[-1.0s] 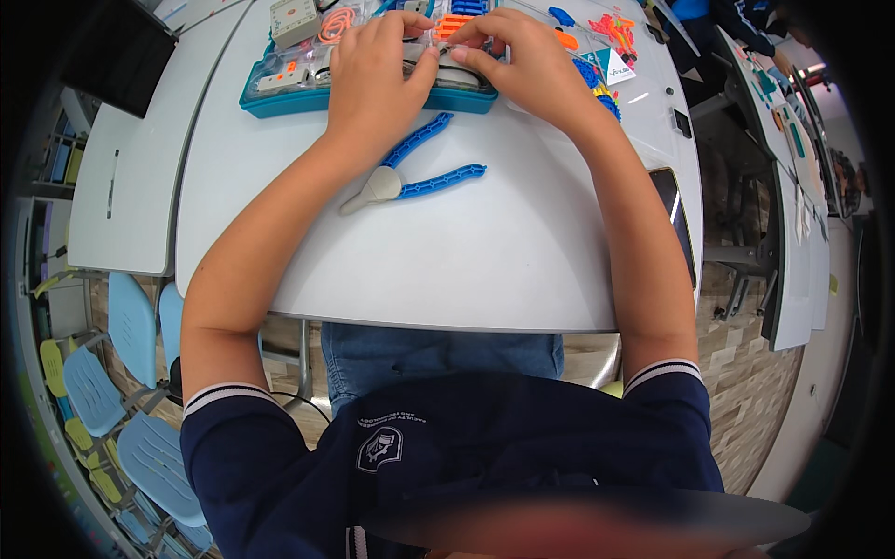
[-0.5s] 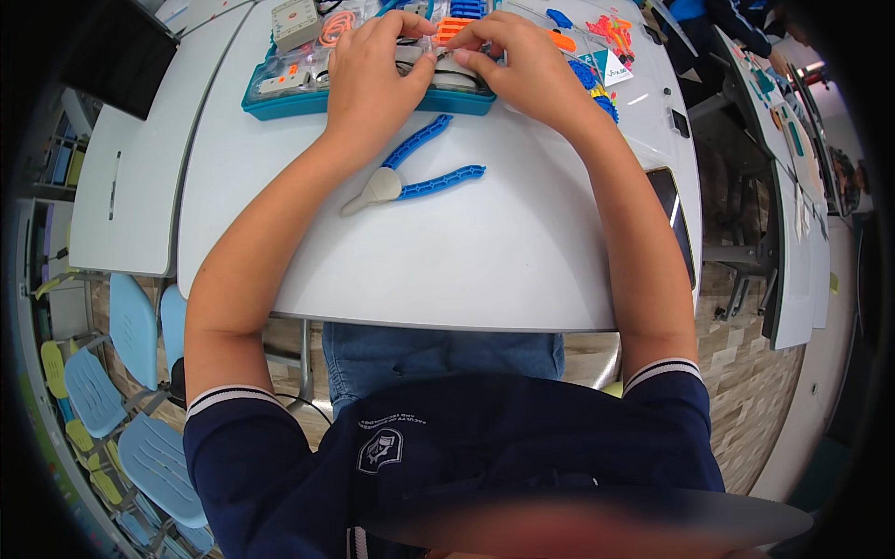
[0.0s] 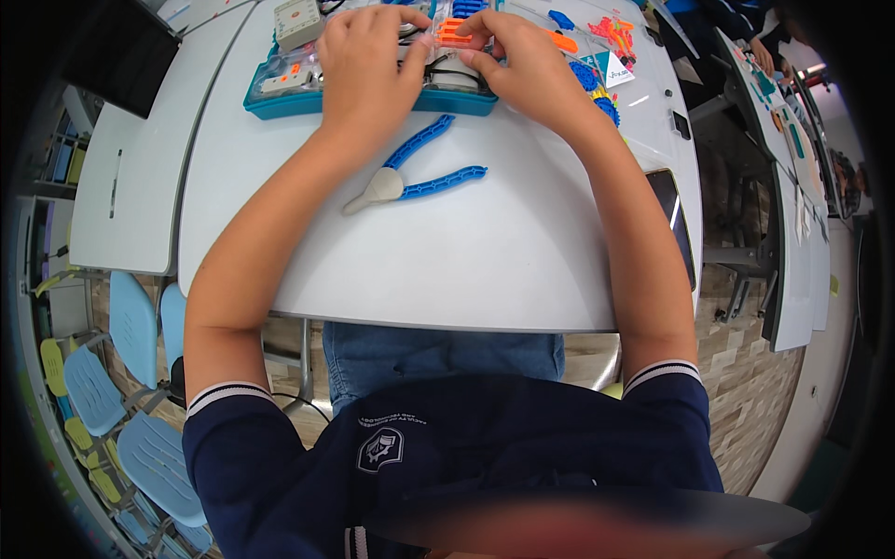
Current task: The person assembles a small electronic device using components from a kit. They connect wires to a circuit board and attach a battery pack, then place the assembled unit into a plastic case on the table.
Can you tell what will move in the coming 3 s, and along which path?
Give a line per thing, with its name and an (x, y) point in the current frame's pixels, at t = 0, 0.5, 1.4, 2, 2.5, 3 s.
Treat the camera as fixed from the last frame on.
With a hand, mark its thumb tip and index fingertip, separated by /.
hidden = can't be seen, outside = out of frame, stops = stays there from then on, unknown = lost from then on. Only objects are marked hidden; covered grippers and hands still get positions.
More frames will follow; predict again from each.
left hand: (419, 43)/(415, 25) (372, 41)/(390, 4) unknown

